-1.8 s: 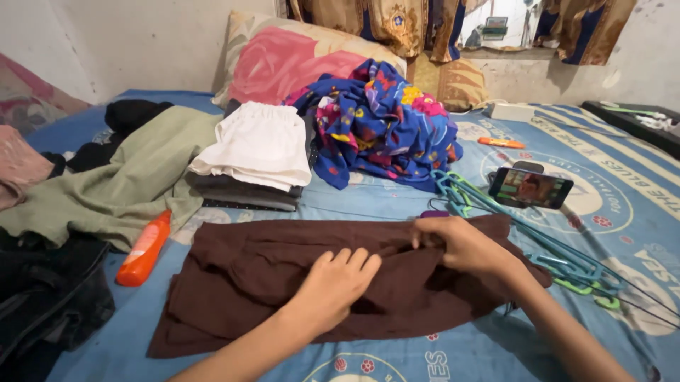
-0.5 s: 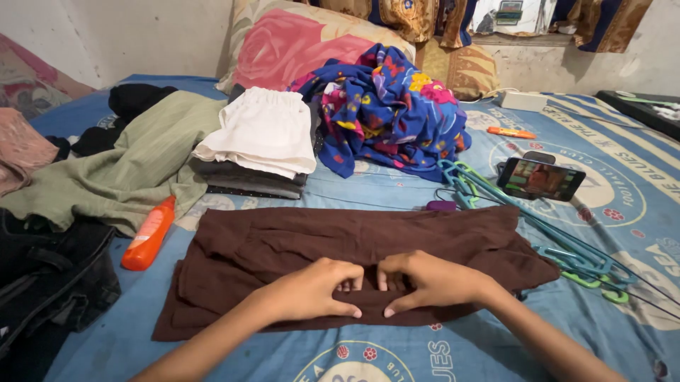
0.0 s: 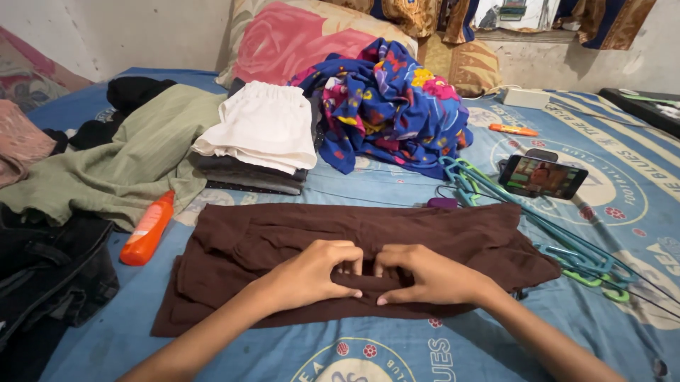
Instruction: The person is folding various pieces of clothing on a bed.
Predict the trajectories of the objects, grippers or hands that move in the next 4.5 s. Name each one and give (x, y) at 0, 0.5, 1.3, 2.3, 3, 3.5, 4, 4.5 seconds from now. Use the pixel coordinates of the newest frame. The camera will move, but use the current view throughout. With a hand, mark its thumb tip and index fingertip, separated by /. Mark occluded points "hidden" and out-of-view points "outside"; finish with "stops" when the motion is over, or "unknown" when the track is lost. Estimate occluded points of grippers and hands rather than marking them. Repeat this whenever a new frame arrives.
left hand: (359, 301)/(348, 277) (339, 298)/(354, 279) (217, 297)/(225, 288) (311, 306)/(317, 281) (354, 317)/(348, 289) (340, 311)/(340, 293) (352, 303)/(339, 289) (352, 293)/(339, 286)
right hand: (382, 306)/(382, 281) (398, 302)/(389, 281) (390, 328)/(390, 309) (363, 317)/(375, 296) (374, 307)/(378, 295) (390, 309)/(378, 290) (388, 308)/(357, 274) (374, 305)/(352, 275)

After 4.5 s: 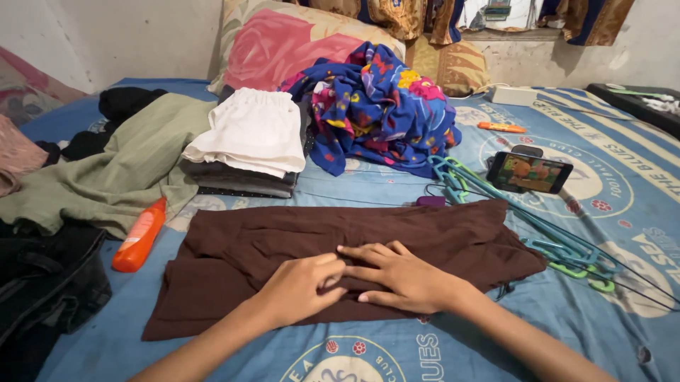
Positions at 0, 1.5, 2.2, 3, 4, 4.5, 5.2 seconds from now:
orange spray bottle: (139, 237) (139, 237) (144, 233) (354, 181) outside outside (544, 171)
left hand: (342, 295)/(330, 288) (359, 308)/(366, 254) (166, 254)/(164, 226) (342, 212)/(330, 119) (335, 225)/(335, 206) (203, 162)/(200, 143) (247, 191)/(257, 161)
right hand: (364, 305)/(342, 276) (472, 223)/(468, 189) (383, 283)/(365, 244) (373, 200)/(360, 177) (638, 194)/(652, 116) (629, 181)/(634, 111) (502, 186)/(484, 132)

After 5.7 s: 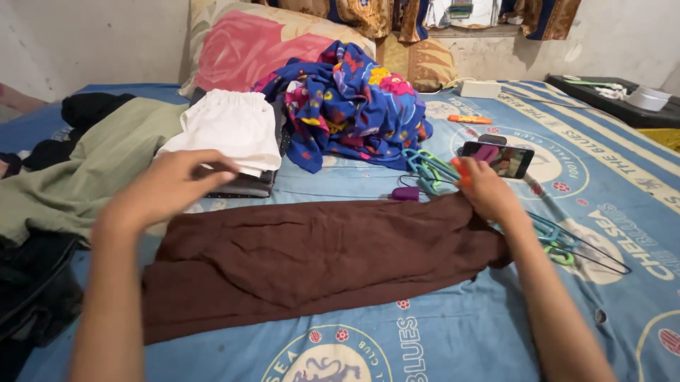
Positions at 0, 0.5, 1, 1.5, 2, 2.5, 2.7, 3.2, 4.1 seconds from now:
orange spray bottle: (472, 180) (468, 195) (448, 187) (435, 185) stops
left hand: (234, 179)/(235, 172) (197, 184)/(208, 184) (213, 183)/(217, 176) (334, 248)/(338, 211) (336, 246)/(337, 211) stops
right hand: (456, 182)/(462, 162) (443, 191)/(451, 181) (441, 180)/(448, 169) (442, 193)/(456, 186) (450, 212)/(466, 208) (451, 201)/(462, 190) (447, 207)/(456, 186) (440, 199)/(443, 177) (452, 193)/(455, 186)

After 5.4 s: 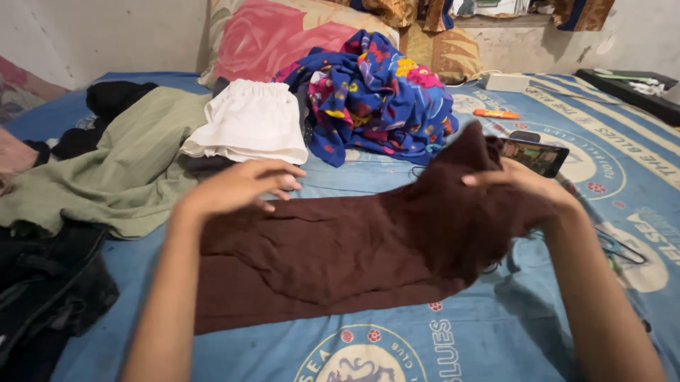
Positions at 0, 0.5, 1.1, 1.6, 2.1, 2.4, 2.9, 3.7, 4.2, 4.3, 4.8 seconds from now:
brown garment: (356, 249) (279, 258) (266, 262) (262, 258) (272, 260) (278, 246) (333, 232) (414, 188) (381, 235) (380, 245) (379, 248)
left hand: (290, 180)/(300, 178) (221, 162)/(238, 213) (199, 217)/(191, 218) (168, 229)/(171, 226) (211, 246)/(180, 242) (238, 210)/(243, 166) (340, 185)/(384, 152) (363, 121)/(323, 60) (346, 161)/(327, 148) (339, 176)/(321, 166) (333, 172)/(315, 188)
right hand: (467, 182)/(457, 171) (247, 204)/(247, 204) (271, 312)/(243, 254) (254, 309)/(222, 289) (339, 188)/(354, 185) (316, 197)/(332, 156) (363, 197)/(362, 157) (518, 134)/(528, 113) (393, 164)/(393, 164) (383, 182)/(390, 175) (441, 144)/(445, 141)

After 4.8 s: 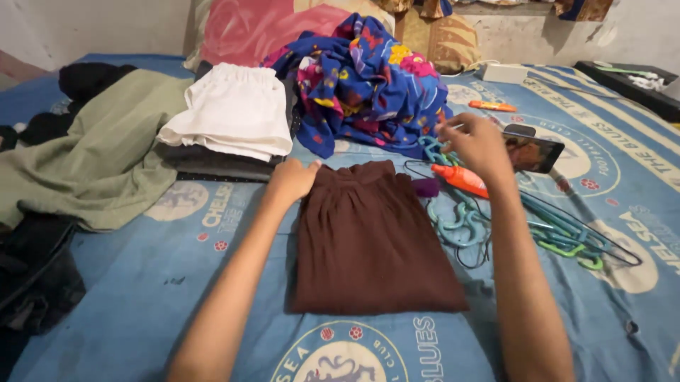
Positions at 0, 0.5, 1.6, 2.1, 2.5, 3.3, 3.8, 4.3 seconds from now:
left hand: (322, 163)/(304, 180) (330, 168)/(317, 174) (328, 183)/(327, 185) (292, 267)/(296, 253) (301, 317)/(281, 303) (335, 157)/(313, 170) (321, 161)/(313, 160) (319, 162)/(311, 163)
right hand: (434, 134)/(439, 131) (375, 177)/(401, 177) (329, 195)/(337, 163) (335, 206)/(340, 175) (370, 186)/(364, 175) (402, 158)/(418, 167) (400, 158)/(406, 174) (382, 168)/(388, 167)

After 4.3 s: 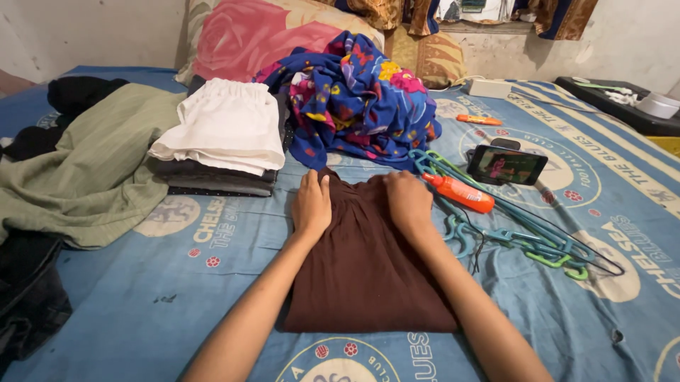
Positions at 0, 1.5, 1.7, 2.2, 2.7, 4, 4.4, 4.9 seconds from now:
brown garment: (367, 257) (368, 264) (368, 264) (367, 263) (357, 262) (376, 266) (359, 185) (343, 160)
left hand: (326, 176)/(318, 177) (379, 215)/(361, 180) (393, 225)/(384, 186) (402, 261)/(409, 221) (353, 184)/(351, 175) (328, 240)/(348, 215) (319, 163)/(339, 135) (308, 153)/(314, 126)
right hand: (389, 182)/(394, 181) (409, 173)/(407, 157) (433, 212)/(448, 221) (466, 334)/(470, 334) (373, 315)/(364, 259) (392, 232)/(391, 221) (381, 161)/(390, 133) (356, 150)/(375, 122)

